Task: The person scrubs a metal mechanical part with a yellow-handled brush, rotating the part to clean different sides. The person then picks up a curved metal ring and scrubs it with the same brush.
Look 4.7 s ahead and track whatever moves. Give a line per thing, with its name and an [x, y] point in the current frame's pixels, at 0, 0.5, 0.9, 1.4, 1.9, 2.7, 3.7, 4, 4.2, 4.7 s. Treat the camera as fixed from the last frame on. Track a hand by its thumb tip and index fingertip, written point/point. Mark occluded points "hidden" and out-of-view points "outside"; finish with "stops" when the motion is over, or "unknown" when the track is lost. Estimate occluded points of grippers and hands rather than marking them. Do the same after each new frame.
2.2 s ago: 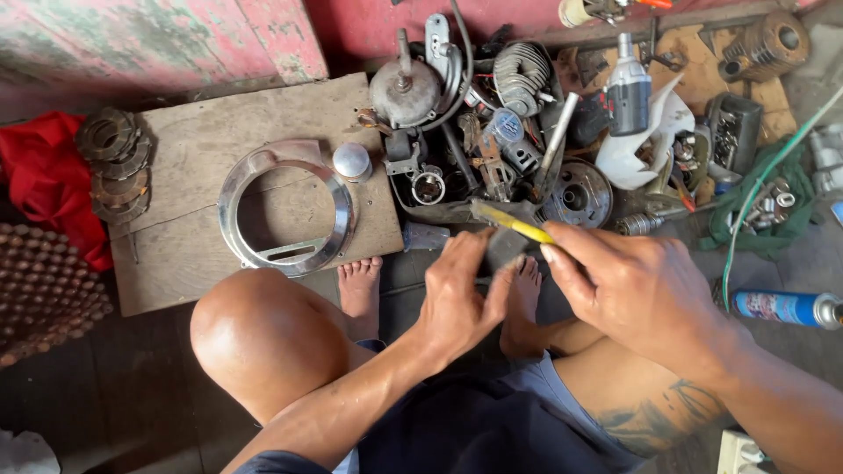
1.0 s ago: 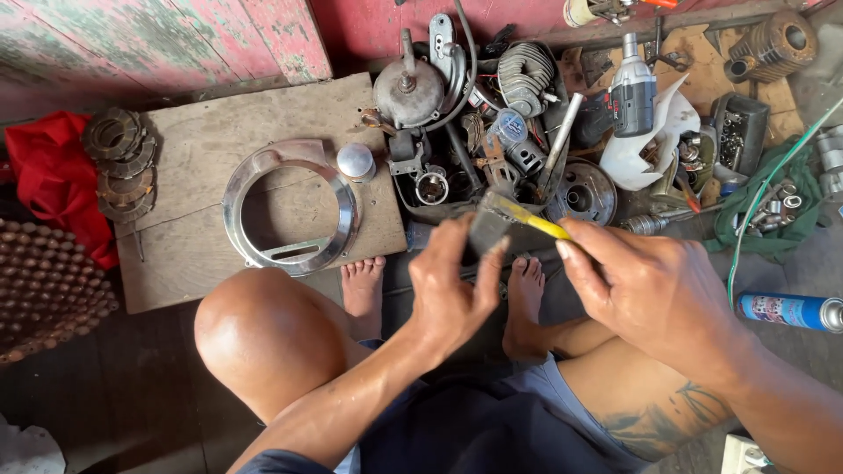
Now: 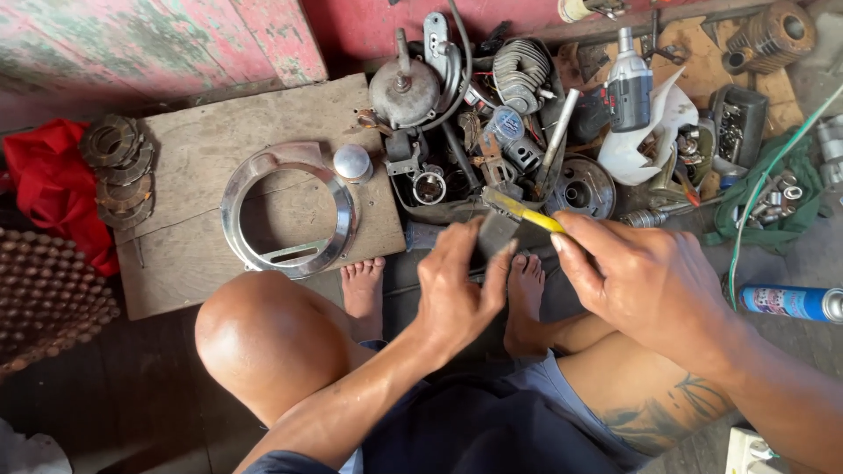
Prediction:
yellow-handled wire brush: [548, 222] [555, 222] [545, 225] [544, 222] [553, 220] [608, 192] [576, 219] [549, 237] stops
curved metal brake shoe: [495, 233] [489, 226] [503, 239] [492, 233] [487, 223] [475, 234] [477, 245] [476, 242] [473, 244] [464, 246]
left hand: [507, 245]/[494, 225] [499, 236]/[488, 220] [510, 255]/[499, 225] [502, 246]/[489, 225] [496, 235]/[485, 217] [491, 248]/[477, 219] [463, 221]/[480, 224] [475, 219]/[477, 234] [478, 216]/[478, 237] [474, 214]/[465, 254]
right hand: [565, 243]/[562, 225] [573, 242]/[566, 219] [562, 247]/[557, 218] [562, 245]/[555, 224] [569, 242]/[564, 221] [620, 211]/[597, 206] [561, 216]/[584, 237] [527, 234]/[586, 255] [520, 240]/[573, 249] [533, 227]/[582, 247]

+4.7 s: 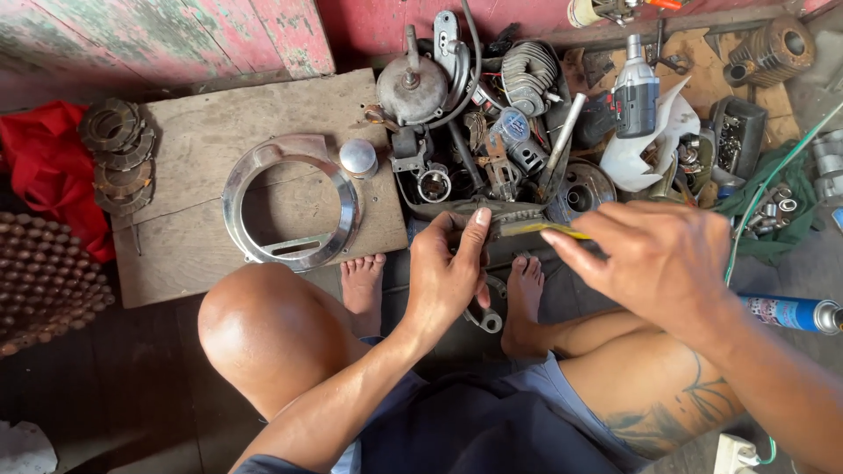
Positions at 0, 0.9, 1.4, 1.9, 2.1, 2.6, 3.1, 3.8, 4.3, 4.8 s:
yellow-handled wire brush: [564, 230] [575, 226] [623, 185] [598, 187] [590, 172] [551, 208] [565, 210] stops
curved metal brake shoe: [477, 242] [483, 241] [486, 231] [490, 218] [468, 208] [459, 207] [462, 206] [471, 213] [468, 208] [464, 205]
left hand: [488, 211]/[477, 250] [484, 205]/[471, 252] [483, 192]/[482, 240] [513, 216]/[516, 242] [481, 208]/[482, 230] [475, 207]/[473, 230] [481, 206]/[477, 208] [492, 221]/[483, 214] [485, 216]/[477, 200] [483, 213]/[471, 197]
right hand: [546, 225]/[595, 247] [558, 218]/[603, 240] [595, 188]/[606, 201] [559, 197]/[566, 178] [575, 187]/[574, 173] [557, 218]/[558, 208] [577, 218]/[577, 217] [566, 224]/[563, 232] [581, 224]/[581, 226] [576, 224]/[580, 224]

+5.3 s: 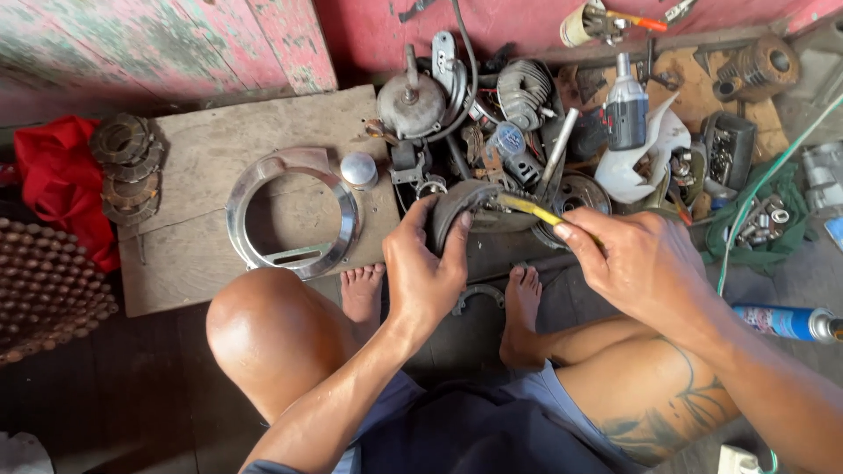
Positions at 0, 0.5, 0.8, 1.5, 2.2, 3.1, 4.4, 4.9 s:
yellow-handled wire brush: [558, 222] [555, 224] [557, 232] [541, 232] [558, 230] [563, 220] [556, 219] [566, 216]
left hand: [464, 216]/[455, 204] [465, 219]/[460, 207] [475, 227]/[470, 223] [474, 222]/[479, 233] [476, 222]/[478, 231] [468, 216]/[464, 211] [465, 219]/[466, 225] [464, 220]/[461, 227]
right hand: [566, 229]/[570, 233] [558, 229]/[563, 243] [564, 242]/[568, 242] [545, 242]/[552, 233] [572, 247]/[576, 237] [570, 225]/[572, 239] [562, 223]/[573, 236] [567, 223]/[587, 227]

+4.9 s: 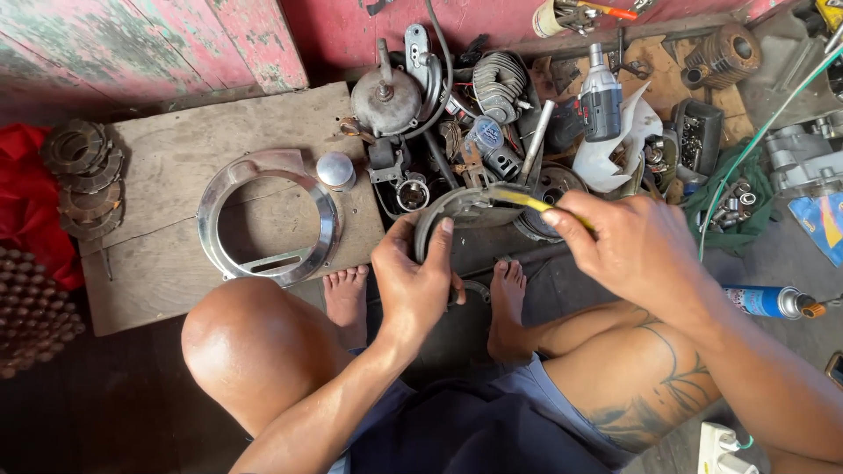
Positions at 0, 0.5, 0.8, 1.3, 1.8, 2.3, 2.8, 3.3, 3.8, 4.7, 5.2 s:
yellow-handled wire brush: [551, 211] [557, 213] [548, 212] [525, 217] [514, 205] [505, 217] [502, 211] [502, 214] [494, 224] stops
left hand: [448, 220]/[446, 226] [443, 217]/[442, 223] [445, 218]/[443, 224] [443, 217]/[453, 224] [455, 228]/[450, 222] [440, 218]/[434, 210] [446, 228]/[440, 218] [438, 218]/[430, 211] stops
right hand: [552, 218]/[572, 220] [564, 218]/[578, 226] [552, 220]/[570, 236] [541, 218]/[536, 250] [522, 209]/[504, 237] [509, 219]/[494, 247] [506, 213]/[493, 236] [508, 213]/[494, 236] [497, 224]/[486, 246] [498, 217]/[485, 241] [498, 213]/[480, 239]

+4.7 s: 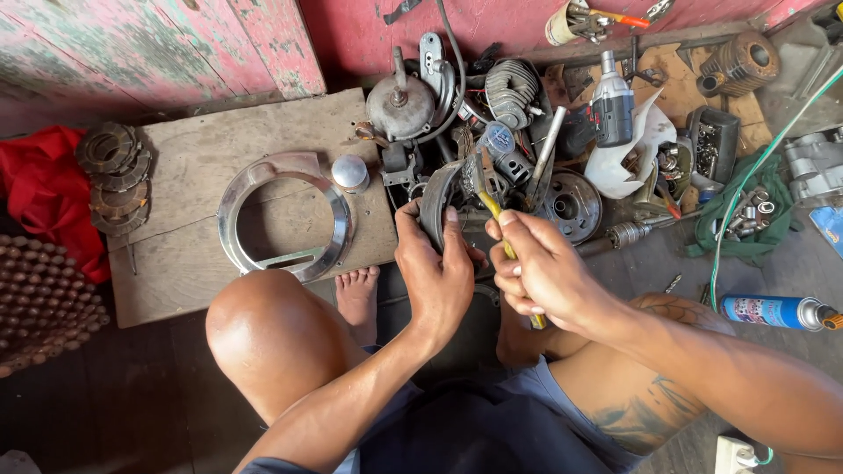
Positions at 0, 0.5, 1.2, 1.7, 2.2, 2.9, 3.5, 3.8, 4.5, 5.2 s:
yellow-handled wire brush: [502, 221] [501, 215] [499, 208] [499, 219] [501, 210] [504, 208] [496, 224] [506, 213] [526, 210] [538, 215]
left hand: [448, 213]/[441, 205] [449, 216]/[442, 208] [449, 215]/[442, 206] [450, 214]/[441, 206] [448, 218]/[443, 209] [448, 218]/[444, 210] [443, 213]/[439, 207] [435, 202]/[441, 199] [455, 209]/[455, 217] [459, 210]/[457, 219]
right hand: [504, 214]/[491, 237] [505, 211]/[486, 236] [504, 201]/[490, 227] [506, 213]/[490, 240] [509, 206]/[494, 231] [511, 200]/[496, 225] [502, 218]/[488, 251] [514, 222]/[509, 248] [536, 212]/[542, 214] [547, 222]/[562, 229]

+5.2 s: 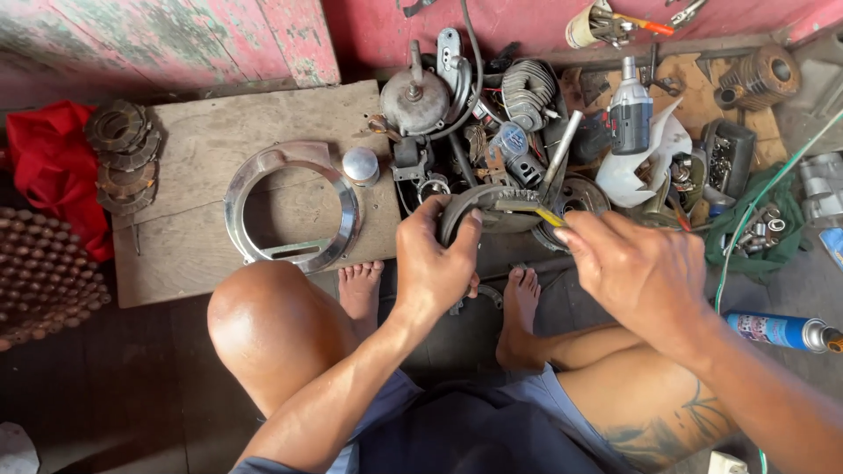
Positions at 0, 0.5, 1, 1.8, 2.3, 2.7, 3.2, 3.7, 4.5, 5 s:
yellow-handled wire brush: [556, 221] [565, 228] [545, 236] [548, 249] [582, 207] [561, 187] [535, 203] [532, 202] [555, 235] [546, 246]
curved metal brake shoe: [457, 211] [463, 213] [484, 218] [490, 233] [494, 244] [520, 203] [500, 187] [494, 207] stops
left hand: [476, 212]/[472, 221] [481, 220]/[486, 219] [470, 190]/[467, 258] [466, 187]/[472, 279] [462, 172]/[527, 237] [459, 183]/[505, 228] [513, 230]/[485, 194] [513, 256]/[517, 252] [483, 250]/[473, 197] [484, 250]/[474, 198]
right hand: [565, 229]/[580, 237] [579, 234]/[579, 236] [557, 240]/[564, 240] [559, 254]/[566, 255] [552, 250]/[549, 210] [554, 208]/[556, 219] [504, 214]/[506, 228] [543, 201]/[527, 214] [573, 260]/[516, 217] [525, 257]/[502, 229]

